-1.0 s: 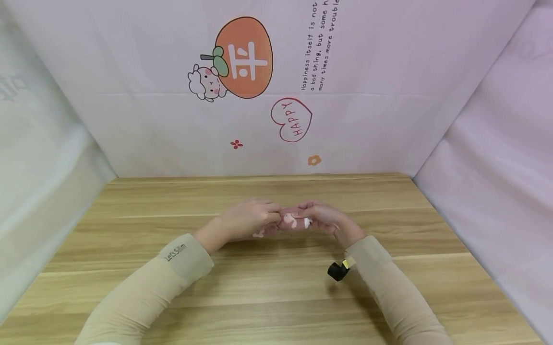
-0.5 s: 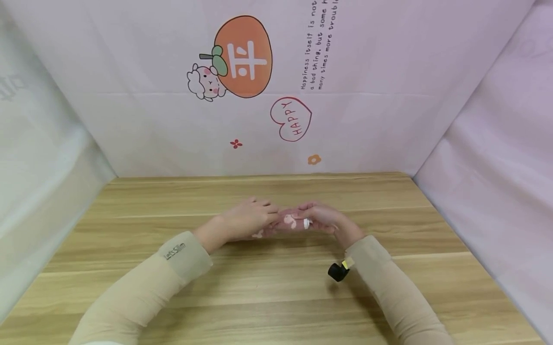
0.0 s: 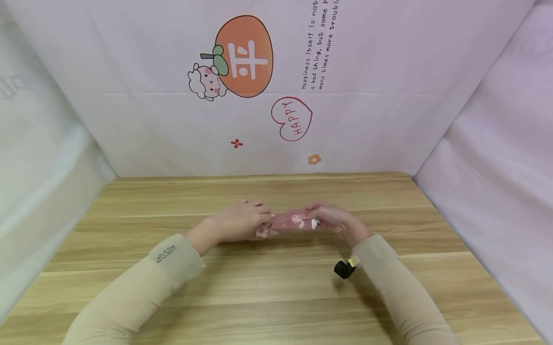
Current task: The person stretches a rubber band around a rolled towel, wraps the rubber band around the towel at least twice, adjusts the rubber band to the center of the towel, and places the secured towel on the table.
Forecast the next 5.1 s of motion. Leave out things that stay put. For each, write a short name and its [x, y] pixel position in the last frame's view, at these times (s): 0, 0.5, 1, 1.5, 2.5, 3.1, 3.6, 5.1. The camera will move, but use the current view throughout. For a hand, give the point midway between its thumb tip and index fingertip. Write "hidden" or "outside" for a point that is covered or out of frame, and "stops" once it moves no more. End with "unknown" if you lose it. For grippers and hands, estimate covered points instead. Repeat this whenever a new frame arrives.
left hand: [272, 231] [279, 226] [275, 220] [272, 213] [282, 222] stops
right hand: [303, 217] [303, 214] [300, 210] [290, 214] stops

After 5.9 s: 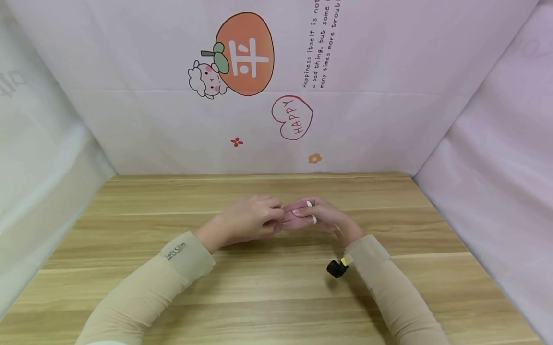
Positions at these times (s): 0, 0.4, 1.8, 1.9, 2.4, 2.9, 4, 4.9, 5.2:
rolled pink floral towel: [273, 225] [273, 224] [274, 224] [274, 224] [272, 225] [270, 226] [270, 225] [269, 212] [270, 211]
left hand: [282, 224] [281, 224] [284, 222] [282, 222] [278, 225] [272, 224] [275, 227] [274, 212] [274, 211]
right hand: [293, 211] [293, 211] [292, 211] [293, 211] [294, 213] [298, 213] [297, 212] [298, 204] [302, 200]

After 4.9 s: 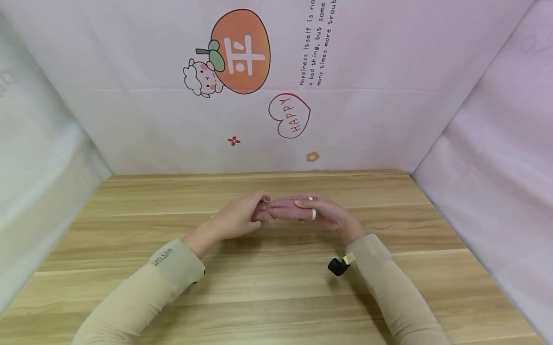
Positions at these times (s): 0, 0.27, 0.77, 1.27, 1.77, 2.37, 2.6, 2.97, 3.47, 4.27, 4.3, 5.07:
left hand: [271, 212] [272, 210] [270, 207] [272, 207] [274, 206] [279, 210] [279, 213] [283, 210] [283, 210] [281, 215] stops
right hand: [296, 203] [300, 199] [302, 207] [283, 204] [287, 200] stops

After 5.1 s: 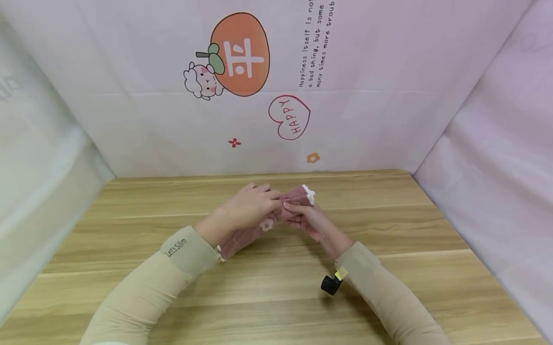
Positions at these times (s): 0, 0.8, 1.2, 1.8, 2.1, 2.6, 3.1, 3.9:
rolled pink floral towel: [268, 220] [272, 220] [275, 218] [271, 211] [271, 206] [271, 207] [268, 210] [267, 215]
left hand: [282, 215] [280, 216] [274, 219] [283, 209] [277, 203] [274, 207] [273, 212] [272, 216]
right hand: [289, 204] [295, 202] [299, 201] [294, 198] [298, 196] [297, 200] [290, 206] [288, 209]

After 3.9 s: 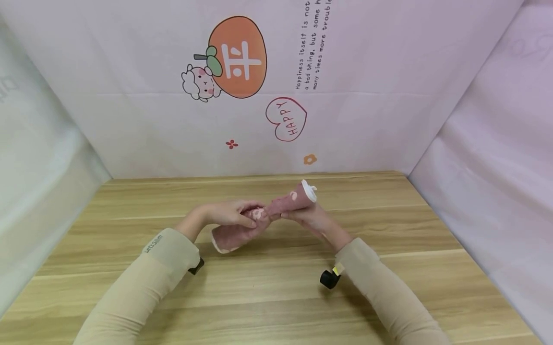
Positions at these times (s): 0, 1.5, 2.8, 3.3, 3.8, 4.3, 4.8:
left hand: [269, 217] [281, 219] [280, 214] [280, 221] [273, 219] [273, 215] [276, 212]
right hand: [285, 209] [290, 205] [290, 205] [290, 204] [288, 202] [293, 204] [296, 200]

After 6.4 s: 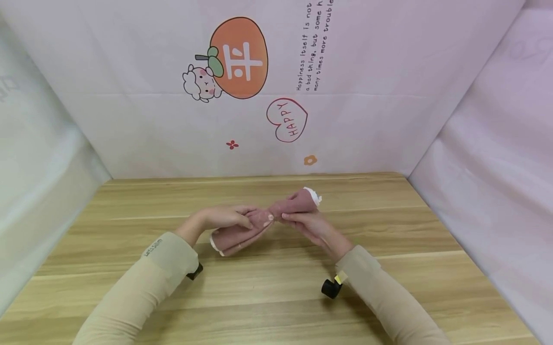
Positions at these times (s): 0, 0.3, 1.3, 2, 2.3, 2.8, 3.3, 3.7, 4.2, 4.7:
left hand: [264, 218] [271, 221] [278, 218] [276, 224] [274, 226] [274, 227] [277, 218] [268, 217] [264, 213] [262, 216]
right hand: [287, 210] [286, 209] [291, 207] [286, 209] [285, 210] [287, 211] [295, 210] [294, 210] [302, 204] [295, 211]

